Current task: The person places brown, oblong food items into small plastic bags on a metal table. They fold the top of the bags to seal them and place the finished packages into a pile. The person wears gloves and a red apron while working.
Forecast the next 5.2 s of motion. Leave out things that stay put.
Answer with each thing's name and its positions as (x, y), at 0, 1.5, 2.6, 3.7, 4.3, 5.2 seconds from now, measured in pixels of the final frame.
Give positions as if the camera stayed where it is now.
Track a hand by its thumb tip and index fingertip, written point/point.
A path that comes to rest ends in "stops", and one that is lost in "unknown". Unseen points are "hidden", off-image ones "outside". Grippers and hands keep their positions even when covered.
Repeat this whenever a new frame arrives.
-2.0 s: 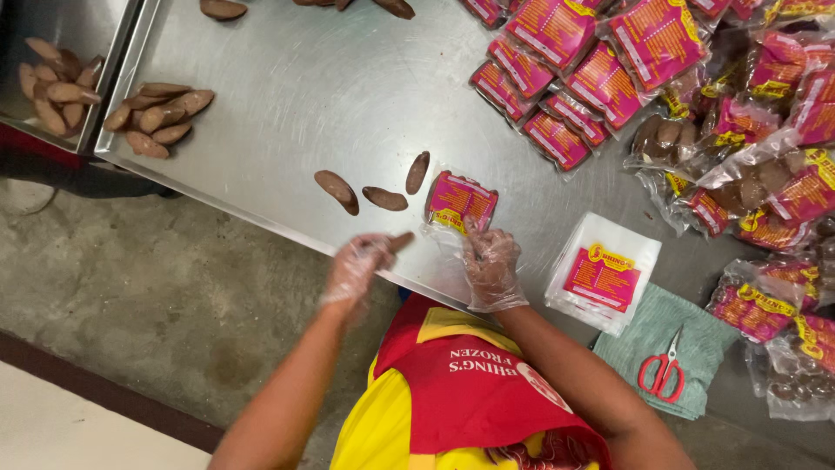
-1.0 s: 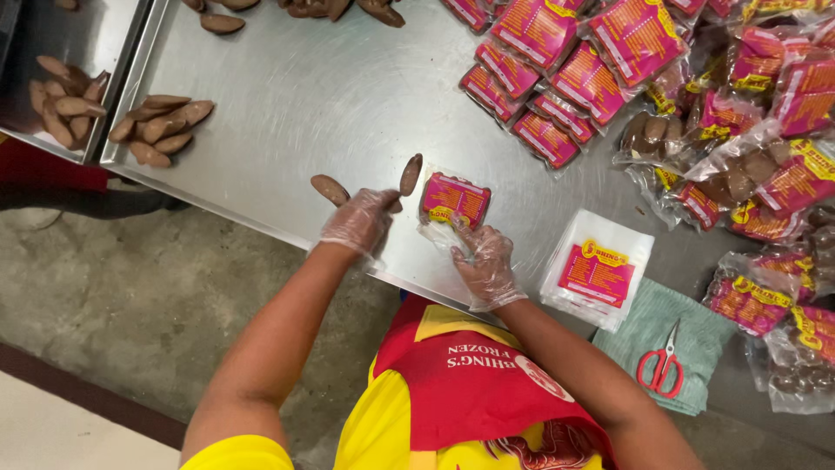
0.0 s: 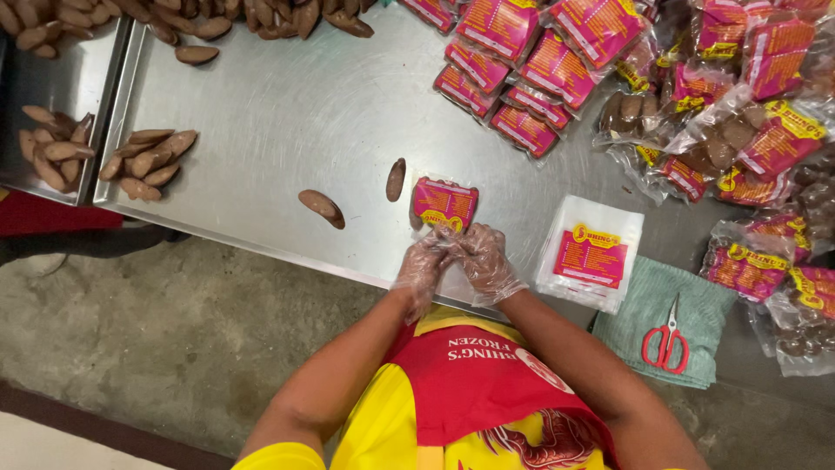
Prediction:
pair of brown oblong food pieces: (321, 206) (398, 235) (398, 232) (401, 240) (402, 245) hidden
left hand: (446, 241)/(454, 227) (391, 230)/(385, 222) (388, 251)/(390, 231) (418, 260)/(414, 256) (398, 256)/(392, 256) (420, 228)/(432, 225)
right hand: (449, 246)/(451, 240) (454, 244)/(447, 221) (451, 238)/(443, 211) (446, 244)/(435, 223) (430, 236)/(423, 222) (432, 244)/(416, 233)

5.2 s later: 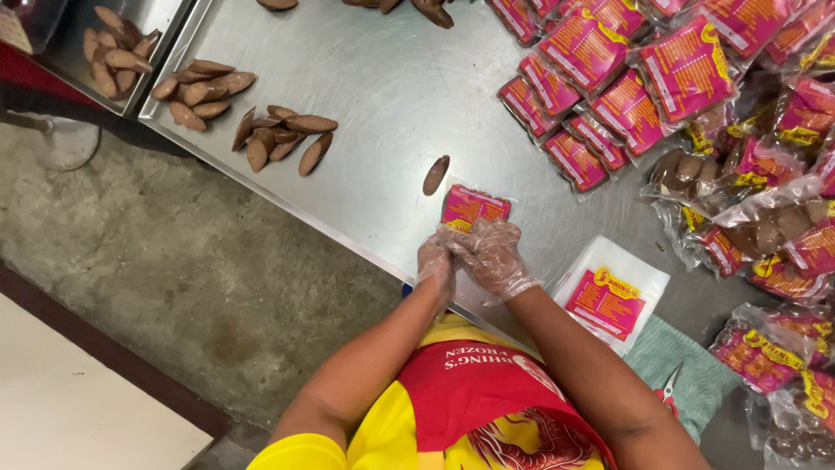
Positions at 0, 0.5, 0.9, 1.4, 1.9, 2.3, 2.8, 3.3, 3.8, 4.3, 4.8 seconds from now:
pink-labelled plastic bag: (474, 213) (475, 214) (480, 217) (482, 210) (481, 213) (485, 212) (489, 223) (500, 243) (508, 252) (507, 299) (494, 265)
brown oblong food piece: (436, 175) (436, 175) (448, 168) (449, 270) hidden hidden hidden hidden hidden hidden hidden
left hand: (446, 228)/(457, 228) (414, 221)/(416, 208) (450, 168)/(449, 164) (436, 279)/(442, 271) (469, 233)/(471, 228) (453, 229)/(432, 224) (444, 239)/(460, 212) (481, 247)/(481, 248) (502, 236)/(490, 236) (515, 259)/(529, 260) (487, 209)/(498, 233)
right hand: (455, 248)/(442, 232) (467, 256)/(462, 217) (477, 254)/(471, 216) (474, 250)/(474, 232) (475, 250)/(474, 240) (478, 251)/(485, 219) (500, 258)/(505, 227) (521, 237)/(516, 214) (542, 237)/(520, 219) (515, 253)/(474, 268) (506, 240)/(508, 241)

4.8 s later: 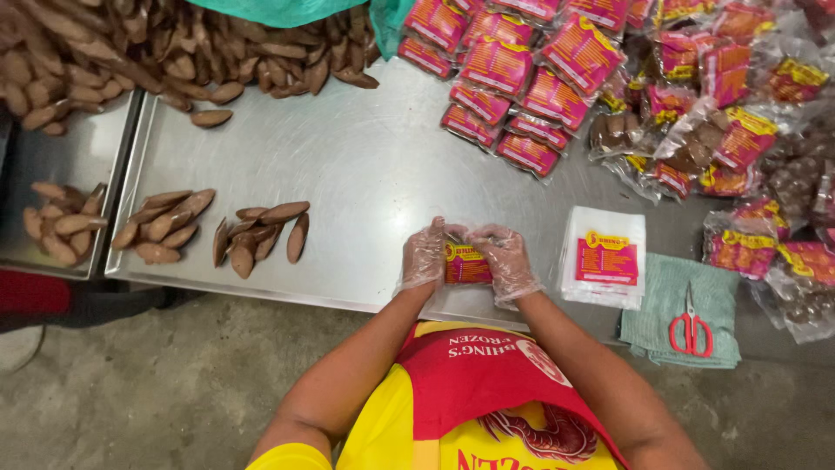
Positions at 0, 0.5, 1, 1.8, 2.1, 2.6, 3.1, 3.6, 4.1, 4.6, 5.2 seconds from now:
pink-labelled plastic bag: (467, 262) (476, 266) (478, 268) (471, 235) (422, 177) (410, 76) stops
bunch of brown oblong food pieces: (260, 236) (260, 236) (260, 236) (260, 236) (260, 236) (260, 236) (211, 236) (240, 221) (363, 233) (372, 230) (375, 234)
left hand: (443, 219)/(461, 236) (465, 275)/(471, 267) (473, 249)/(467, 226) (462, 241)/(467, 232) (420, 170)/(416, 178) (402, 91)/(385, 92) (248, 205)/(229, 193) (281, 212)/(255, 197) (390, 243)/(390, 210) (358, 240)/(351, 226) (498, 260)/(496, 240)
right hand: (471, 241)/(473, 240) (492, 274)/(491, 277) (489, 255)/(482, 238) (480, 243)/(480, 238) (463, 247)/(473, 213) (466, 254)/(461, 230) (454, 240)/(448, 228) (439, 234)/(437, 222) (517, 234)/(538, 213) (569, 275)/(575, 270) (577, 265)/(582, 267)

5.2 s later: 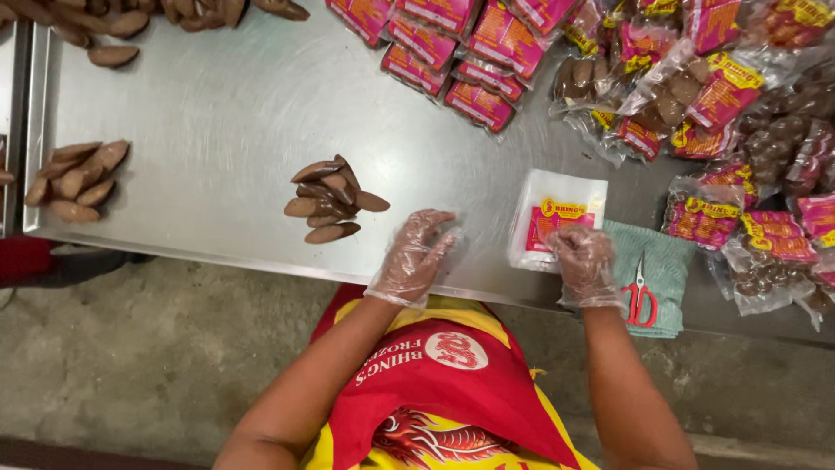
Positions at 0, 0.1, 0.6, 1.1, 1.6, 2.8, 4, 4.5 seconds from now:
pink-labelled plastic bag: (558, 222) (552, 222) (560, 216) (422, 189) (352, 195) (451, 194) (463, 193) (459, 189)
left hand: (458, 238)/(456, 215) (479, 253)/(485, 227) (548, 216)/(558, 208) (405, 203)/(414, 200) (371, 194)/(350, 163) (344, 192)/(337, 176) (428, 212)/(422, 208) (332, 179)/(317, 167)
right hand: (547, 239)/(553, 240) (544, 232)/(551, 232) (542, 243)/(550, 237) (470, 201)/(464, 200) (380, 212)/(390, 212) (434, 219)/(431, 201) (437, 221)/(429, 204) (454, 219)/(435, 192)

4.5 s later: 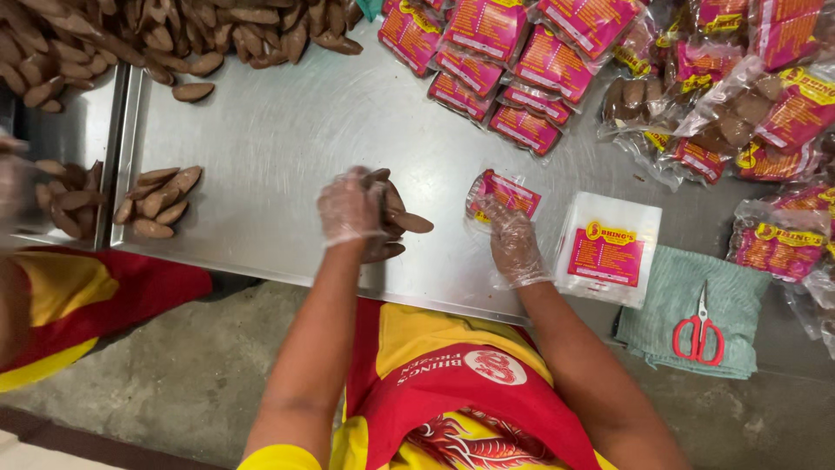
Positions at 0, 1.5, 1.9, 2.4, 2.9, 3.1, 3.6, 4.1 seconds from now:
pink-labelled plastic bag: (504, 200) (504, 194) (500, 200) (505, 207) (512, 224) (500, 235) (486, 233) (487, 236)
brown oblong food piece: (412, 222) (411, 221) (464, 237) hidden hidden hidden hidden hidden
brown oblong food piece: (393, 198) (393, 198) (393, 198) (393, 198) (393, 198) (388, 197) (419, 236) (459, 267)
left hand: (378, 191)/(365, 179) (398, 229)/(412, 210) (458, 258)/(467, 231) (491, 244)/(488, 244) (484, 260)/(493, 256) (403, 213)/(388, 210) (414, 242)/(421, 227) (450, 277)/(447, 274)
right hand: (498, 229)/(479, 202) (505, 229)/(492, 199) (506, 229)/(500, 193) (499, 257)/(492, 224) (504, 272)/(493, 239) (503, 276)/(489, 258) (505, 249)/(495, 242) (510, 221)/(497, 217)

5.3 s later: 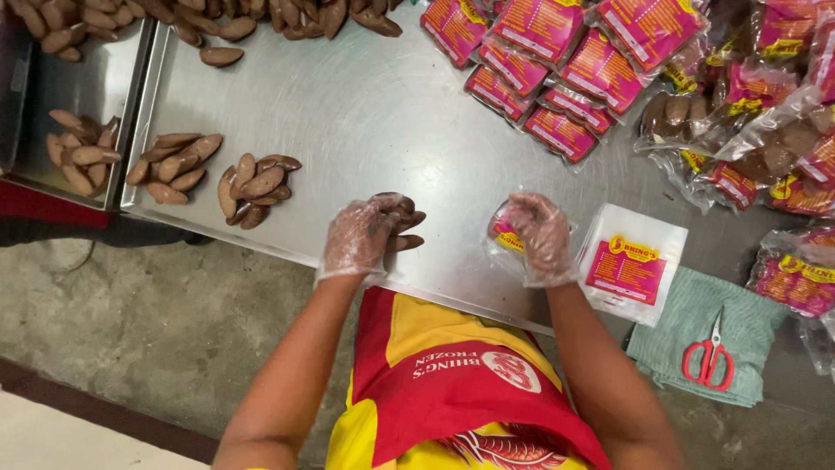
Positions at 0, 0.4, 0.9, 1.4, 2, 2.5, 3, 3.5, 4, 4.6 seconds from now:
pink-labelled plastic bag: (513, 228) (526, 227) stops
brown oblong food piece: hidden (391, 197) (463, 278) hidden hidden hidden hidden hidden hidden hidden
brown oblong food piece: (362, 215) (362, 215) (362, 215) (362, 215) (371, 215) (449, 268) (442, 251) stops
brown oblong food piece: hidden hidden (393, 196) (393, 196) (393, 196) (393, 196) (399, 183) (399, 182) (468, 279) hidden
left hand: (409, 219)/(414, 217) (396, 198)/(395, 192) (460, 280)/(454, 275) (510, 258)/(506, 242) (370, 209)/(375, 210) (441, 274)/(443, 268) (415, 234)/(408, 190) (419, 226)/(397, 191) (461, 280)/(459, 279) (499, 256)/(493, 250)
right hand: (508, 218)/(509, 199) (514, 267)/(526, 230) (514, 260)/(517, 241) (518, 267)/(522, 255) (504, 262)/(507, 233) (506, 256)/(506, 237) (506, 256)/(511, 233) (507, 254)/(509, 236) stops

